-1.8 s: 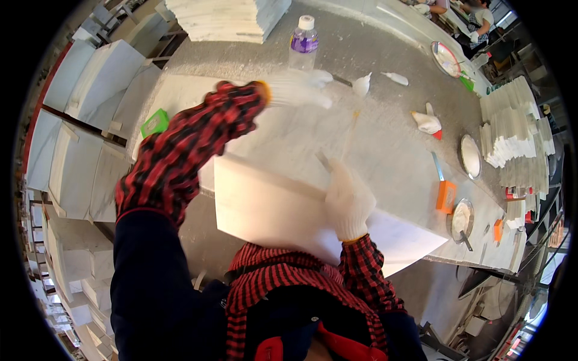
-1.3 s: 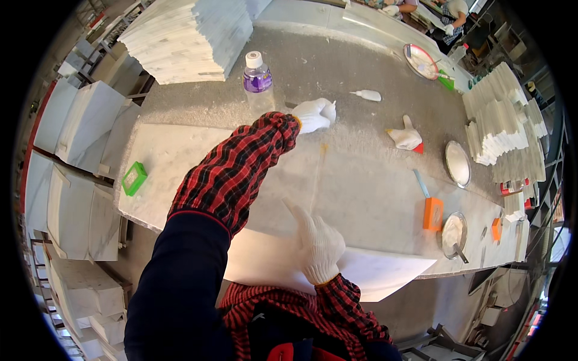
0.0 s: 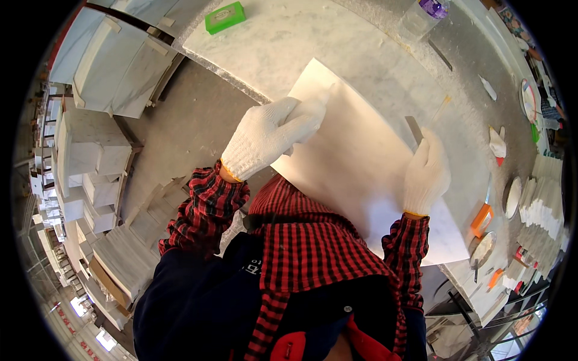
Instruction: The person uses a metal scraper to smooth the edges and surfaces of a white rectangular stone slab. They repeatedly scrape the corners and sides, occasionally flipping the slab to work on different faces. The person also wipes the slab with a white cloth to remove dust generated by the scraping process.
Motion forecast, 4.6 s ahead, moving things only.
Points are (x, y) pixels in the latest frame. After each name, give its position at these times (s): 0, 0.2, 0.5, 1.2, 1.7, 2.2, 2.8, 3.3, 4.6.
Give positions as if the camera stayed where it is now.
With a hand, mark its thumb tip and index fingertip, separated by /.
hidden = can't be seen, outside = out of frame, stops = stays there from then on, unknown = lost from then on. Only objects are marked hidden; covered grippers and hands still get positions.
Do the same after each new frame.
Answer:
small white squeeze bottle: (312, 106) (315, 104) (317, 101) (321, 101) (323, 101) (322, 98) (322, 98) stops
left hand: (310, 120)/(305, 122) (311, 116)/(304, 121) (315, 111)/(302, 122) (314, 108)/(305, 115) (317, 105)/(304, 117) (315, 104)/(304, 114) (316, 102)/(303, 113) (309, 96)/(295, 112) (313, 95)/(296, 113)

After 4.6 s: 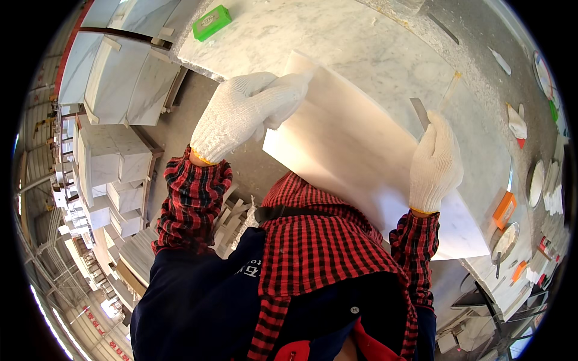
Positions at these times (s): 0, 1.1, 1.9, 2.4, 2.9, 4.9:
small white squeeze bottle: (291, 89) (287, 89) (284, 85) (289, 83) (289, 81) (281, 74)
left hand: (293, 89)/(281, 110) (286, 85)/(272, 107) (282, 79)/(269, 105) (286, 78)/(273, 104) (280, 72)/(266, 98) (266, 62)/(265, 85)

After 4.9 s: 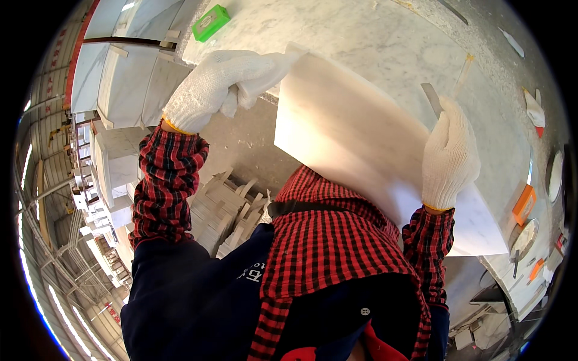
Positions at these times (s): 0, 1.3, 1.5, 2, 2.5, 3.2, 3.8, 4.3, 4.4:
white rectangular stone slab: (368, 144) (369, 145) (369, 146) (375, 151) (385, 149) (392, 155) (386, 153) (393, 164) (403, 176)
flat metal scraper blade: (432, 98) (431, 98) (432, 98) (431, 100) (434, 101) (434, 101) (431, 105) (518, 169) (526, 201)
small white squeeze bottle: (270, 69) (268, 68) (267, 55) outside (451, 15) (446, 26) (447, 32) stops
left hand: (259, 58)/(263, 81) (257, 55)/(253, 81) (255, 45)/(263, 61) outside (452, 28)/(446, 14) (439, 27)/(442, 2) (260, 44)/(272, 35) (283, 67)/(289, 69) (278, 66)/(287, 67)
right hand: (449, 116)/(444, 100) (449, 116)/(444, 100) (450, 116)/(444, 100) (453, 117)/(443, 98) (448, 125)/(444, 103) (445, 124)/(438, 102) (448, 119)/(442, 106) (519, 193)/(520, 182) (526, 221)/(527, 211)

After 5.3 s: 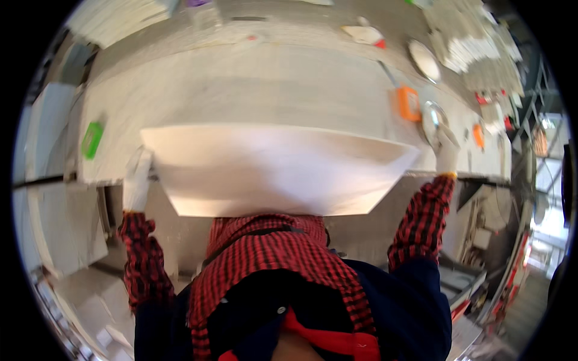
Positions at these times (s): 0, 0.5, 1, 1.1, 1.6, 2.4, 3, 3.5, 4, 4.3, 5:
white rectangular stone slab: (277, 170) (245, 168) (232, 170) (231, 170) (228, 171) (226, 173) (226, 174) (228, 174) stops
flat metal scraper blade: (435, 121) (319, 60) (194, 105) (189, 109) (184, 114) (176, 114) (177, 114) (176, 115) (180, 115) (187, 113) (189, 112)
left hand: (147, 152)/(153, 146) (155, 145)/(162, 142) (157, 144)/(163, 140) stops
right hand: (441, 129)/(437, 124) (336, 67)/(326, 62) (213, 100)/(209, 95) (209, 103)/(204, 98) (203, 105)/(199, 102) (195, 106)/(190, 103) (195, 107)/(191, 104) (194, 108)/(190, 104) (199, 106)/(195, 102) (207, 107)/(204, 102) (213, 106)/(207, 99)

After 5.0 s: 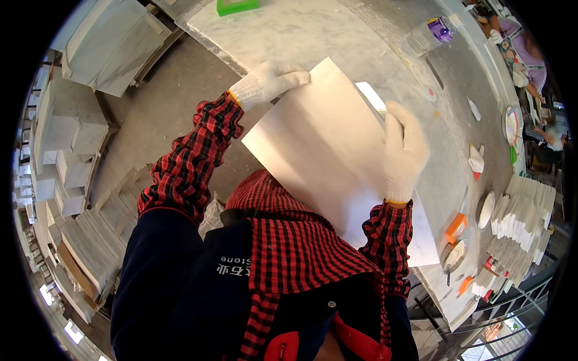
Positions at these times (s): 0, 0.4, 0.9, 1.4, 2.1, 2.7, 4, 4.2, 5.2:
white rectangular stone slab: (333, 161) (331, 162) (339, 163) (338, 157) (340, 155) (340, 153) (341, 167) stops
flat metal scraper blade: (371, 97) (369, 84) (353, 54) (308, 59) (320, 76) (308, 59) (420, 145) (424, 164) (418, 153)
left hand: (307, 77)/(305, 77) (308, 78)/(308, 79) (306, 79)/(305, 84) (299, 84)/(293, 88) (294, 86)/(291, 89) (297, 84)/(294, 89) (302, 82)/(300, 85) (304, 81)/(302, 81) (253, 124)/(250, 133)
right hand: (395, 118)/(393, 107) (394, 98)/(391, 90) (371, 68)/(360, 63) (330, 58)/(316, 58) (345, 77)/(332, 74) (336, 64)/(322, 61) (433, 159)/(427, 152) (433, 183)/(434, 174) (427, 168)/(429, 159)

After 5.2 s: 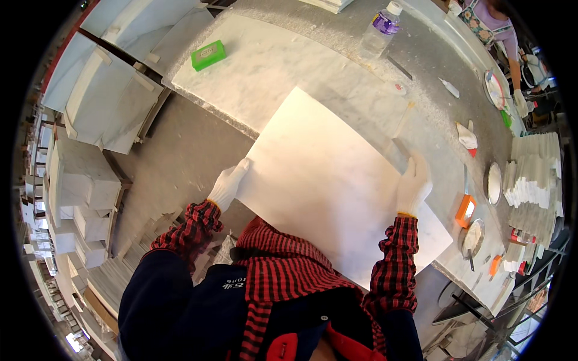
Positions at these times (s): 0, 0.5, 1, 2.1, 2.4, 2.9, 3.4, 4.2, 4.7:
white rectangular stone slab: (332, 185) (351, 192) (341, 180) (347, 189) (343, 187) (340, 185) (343, 185) (334, 176) (332, 166)
flat metal scraper blade: (402, 149) (408, 137) (394, 125) (407, 187) (454, 226) (463, 237) (471, 237) (336, 134) (312, 100)
left hand: (245, 161)/(247, 170) (243, 158)/(250, 168) (236, 166)/(243, 176) (232, 150)/(238, 161) (231, 148)/(234, 159) (226, 145)/(230, 156) (228, 151)/(227, 165) (248, 163)/(245, 172) (251, 164)/(253, 169)
right hand: (414, 161)/(414, 152) (418, 150)/(418, 140) (410, 135)/(409, 127) (408, 207)/(412, 197) (452, 242)/(453, 237) (467, 245)/(466, 241) (471, 249)/(468, 243) (349, 145)/(344, 140) (324, 111)/(320, 108)

